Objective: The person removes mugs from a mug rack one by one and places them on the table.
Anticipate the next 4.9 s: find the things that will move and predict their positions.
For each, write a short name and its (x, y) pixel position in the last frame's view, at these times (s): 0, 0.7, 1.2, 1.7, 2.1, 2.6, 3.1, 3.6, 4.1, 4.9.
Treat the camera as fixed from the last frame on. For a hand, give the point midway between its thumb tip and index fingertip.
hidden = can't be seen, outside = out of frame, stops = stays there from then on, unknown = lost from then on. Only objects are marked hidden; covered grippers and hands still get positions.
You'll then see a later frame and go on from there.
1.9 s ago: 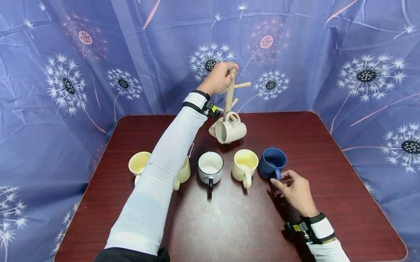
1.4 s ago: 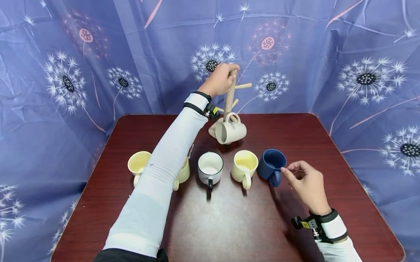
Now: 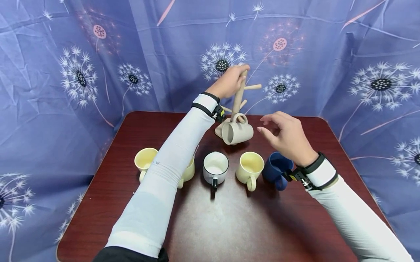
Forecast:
right hand: (263, 125) (241, 122) (239, 120) (238, 118) (235, 120) (235, 122) (236, 121) stops

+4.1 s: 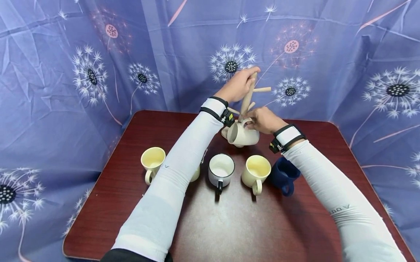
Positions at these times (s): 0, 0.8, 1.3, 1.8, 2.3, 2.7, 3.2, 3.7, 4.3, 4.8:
large beige mug: (243, 134) (245, 135) (243, 135) (242, 136) (241, 137) (241, 137) (245, 134) (259, 132) (280, 131) (293, 134)
right hand: (247, 123) (247, 124) (248, 125) (249, 125) (251, 127) (256, 128) (267, 127) (284, 128) (306, 132) (321, 138)

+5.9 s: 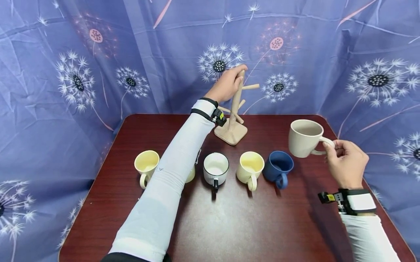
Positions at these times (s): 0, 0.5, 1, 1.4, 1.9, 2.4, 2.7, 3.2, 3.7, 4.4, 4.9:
large beige mug: (305, 138) (309, 145) (311, 152) (309, 155) (309, 155) (310, 157) (310, 158) (310, 160) (310, 163) stops
right hand: (333, 144) (334, 152) (333, 160) (329, 163) (327, 163) (325, 168) (323, 170) (323, 175) (321, 180) (321, 183) (328, 179)

